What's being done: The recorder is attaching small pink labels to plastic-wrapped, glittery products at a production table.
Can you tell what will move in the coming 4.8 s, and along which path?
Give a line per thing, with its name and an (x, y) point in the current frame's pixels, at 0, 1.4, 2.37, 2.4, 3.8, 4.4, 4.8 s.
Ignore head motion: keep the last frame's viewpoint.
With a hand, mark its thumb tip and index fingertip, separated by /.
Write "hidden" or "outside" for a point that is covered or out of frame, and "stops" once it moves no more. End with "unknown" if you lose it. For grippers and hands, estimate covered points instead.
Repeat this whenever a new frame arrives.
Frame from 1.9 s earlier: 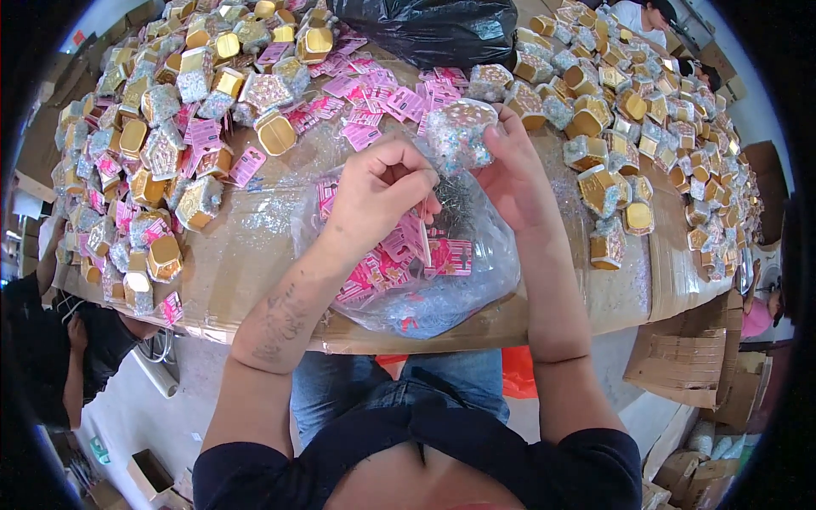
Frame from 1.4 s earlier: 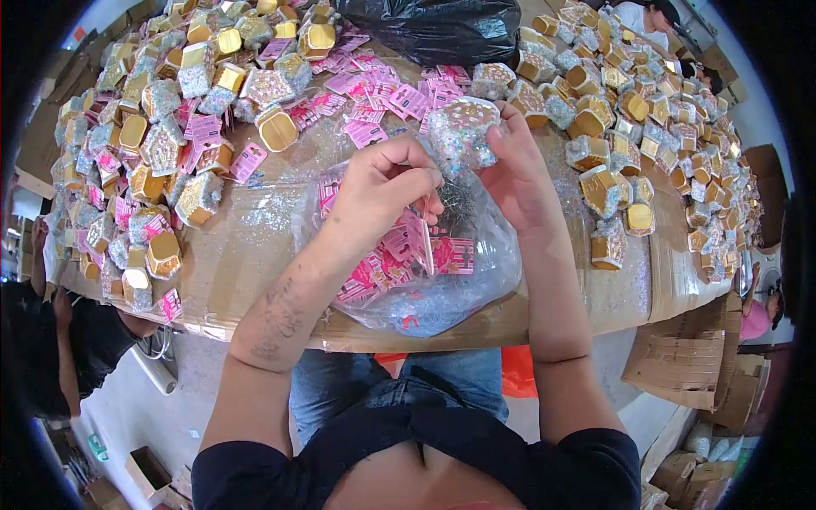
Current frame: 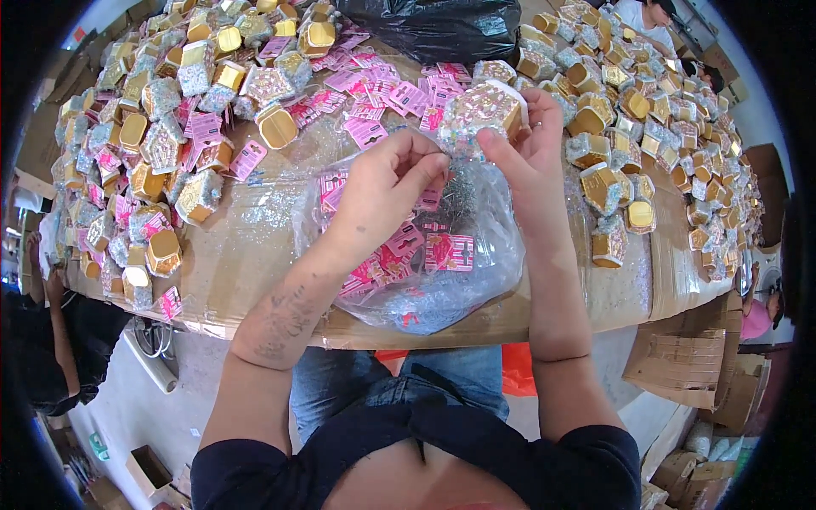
glittery gold house ornament: (483, 117) (315, 86) stops
pink label with string: (431, 194) (320, 133) stops
pink label with string: hidden hidden hidden hidden (393, 160) (437, 158) (442, 146)
left hand: (439, 162)/(433, 158) (393, 185)/(398, 171) (417, 183)/(426, 155) (418, 182)/(427, 153) (391, 141)/(411, 147) (431, 171)/(431, 166) (429, 156)/(428, 143)
right hand: (480, 134)/(519, 90) (460, 172)/(460, 167) (476, 158)/(481, 155) (473, 162)/(478, 159) (489, 141)/(489, 133) (462, 162)/(462, 152) (464, 159)/(468, 154)

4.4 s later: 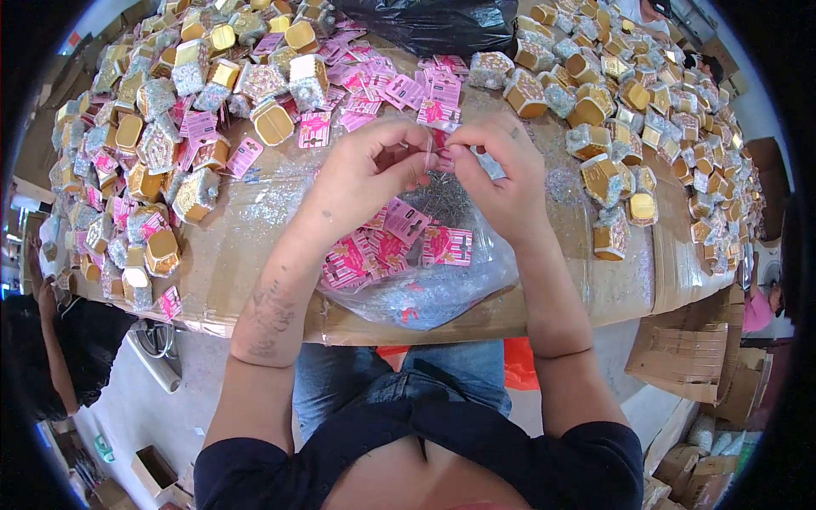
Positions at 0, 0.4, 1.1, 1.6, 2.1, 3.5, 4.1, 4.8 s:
pink label with string: (433, 150) (438, 138) (424, 168) (424, 190) (450, 168) (441, 141) (438, 153) (445, 151)
left hand: (427, 164)/(428, 159) (425, 149)/(424, 136) (419, 146)/(410, 99) (420, 159)/(420, 101) (438, 153)/(443, 122) (435, 149)/(442, 122) (428, 151)/(429, 111) (437, 162)/(423, 104)
right hand: (458, 154)/(459, 144) (461, 152)/(465, 146) (451, 161)/(454, 155) (440, 185)/(440, 161) (463, 164)/(465, 151) (484, 136)/(491, 131) (475, 143)/(485, 141) (472, 153)/(482, 150)

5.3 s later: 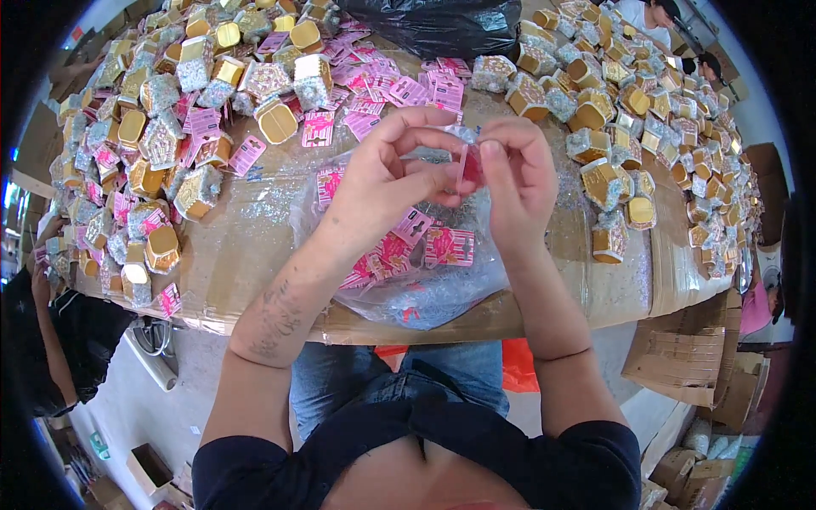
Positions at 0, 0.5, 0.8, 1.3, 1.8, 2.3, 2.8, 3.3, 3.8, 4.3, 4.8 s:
glittery gold house ornament: (609, 237) (609, 237) (609, 237) (609, 237) (609, 237) (609, 237) (609, 237) (609, 237) (609, 231) (482, 103) (464, 125)
pink label with string: (468, 167) (467, 172) (463, 166) (455, 163) (419, 182) (420, 222) (433, 230) (446, 204) (420, 206) (413, 217) (410, 222)
left hand: (449, 169)/(447, 119) (447, 170)/(445, 140) (439, 162)/(443, 148) (437, 151)/(454, 135) (426, 140)/(440, 138) (451, 179)/(458, 187) (450, 173)/(460, 169) (442, 167)/(449, 160) (428, 153)/(433, 148) (428, 154)/(429, 153) (422, 153)/(419, 147)
right hand: (481, 148)/(487, 139) (487, 144)/(487, 134) (491, 134)/(479, 127) (489, 139)/(490, 129) (464, 166)/(462, 147) (479, 172)/(466, 156) (461, 165)/(462, 159) (463, 166)/(461, 152) (594, 238)/(630, 234) (485, 147)/(506, 80) (456, 165)/(483, 107)

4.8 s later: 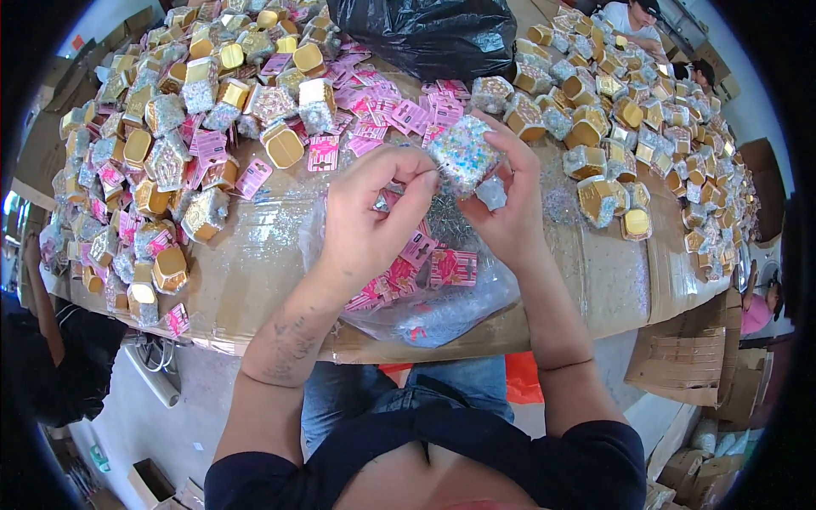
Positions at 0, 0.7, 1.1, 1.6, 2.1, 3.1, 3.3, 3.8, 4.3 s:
glittery gold house ornament: (465, 153) (470, 147) (465, 155) (458, 154) (454, 159) (280, 104) stops
pink label with string: (416, 246) (414, 249) (415, 250) (414, 248) (415, 247) (328, 157) stops
pink label with string: hidden hidden hidden hidden hidden (372, 227) (374, 220) (408, 183) (414, 178)
left hand: (427, 182)/(425, 176) (417, 185)/(425, 168) (420, 193)/(424, 180) (419, 186)/(422, 175) (450, 200)/(426, 135) (363, 233)/(375, 213) (367, 227)/(379, 208) (400, 165)/(403, 138) (405, 157)/(399, 130)
right hand: (458, 190)/(484, 135) (488, 174)/(488, 138) (488, 175)/(471, 157) (487, 178)/(468, 152) (482, 186)/(461, 156) (452, 220)/(453, 210) (455, 217)/(457, 207) (462, 190)/(463, 184) (448, 212)/(448, 200)

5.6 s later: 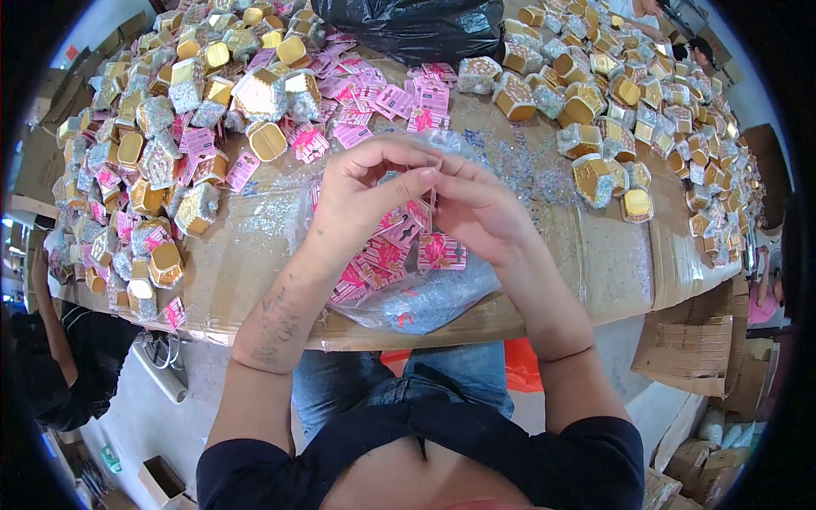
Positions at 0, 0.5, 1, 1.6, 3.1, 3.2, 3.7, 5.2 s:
glittery gold house ornament: (593, 180) (593, 180) (590, 163) (479, 126) (460, 133) (459, 133) (460, 131) (471, 127)
pink label with string: (421, 212) (408, 203) (411, 211) (416, 227) (410, 240) (409, 235) (403, 227) hidden
left hand: (427, 177)/(429, 162) (410, 172)/(408, 169) (403, 161)/(403, 161) (427, 183)/(421, 188) (430, 187)/(424, 194) (430, 187)/(424, 194) (419, 178)/(420, 183) (432, 162)/(419, 150)
right hand: (433, 170)/(416, 161) (489, 135)/(483, 140) (573, 161)/(607, 138) (492, 133)/(495, 92) (503, 120)/(456, 109) (501, 122)/(458, 109) (503, 123)/(468, 107) (497, 122)/(482, 104)

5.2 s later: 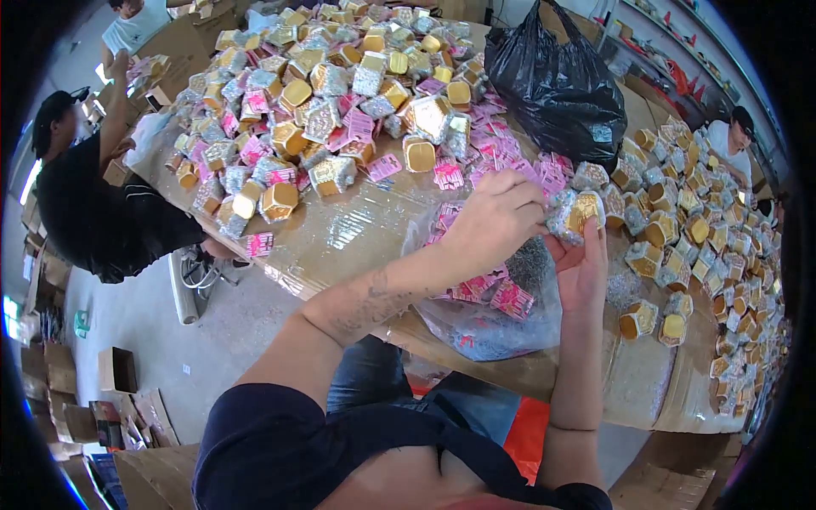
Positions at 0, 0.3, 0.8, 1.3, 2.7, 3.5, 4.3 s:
glittery gold house ornament: (575, 215) (571, 216) (561, 219) (500, 156) hidden hidden hidden
glittery gold house ornament: (418, 154) (418, 154) (418, 154) hidden outside hidden hidden
pink label with string: hidden (535, 265) (501, 228) (467, 194) hidden hidden hidden
left hand: (541, 229)/(538, 217) (544, 244)/(537, 227) (554, 261)/(544, 224) (477, 135)/(478, 138) (346, 3)/outside (438, 142)/(423, 103) (409, 15)/outside
right hand: (592, 220)/(586, 203) (590, 214)/(577, 203) (584, 215)/(563, 203) (597, 213)/(554, 200) (604, 216)/(572, 212) stops

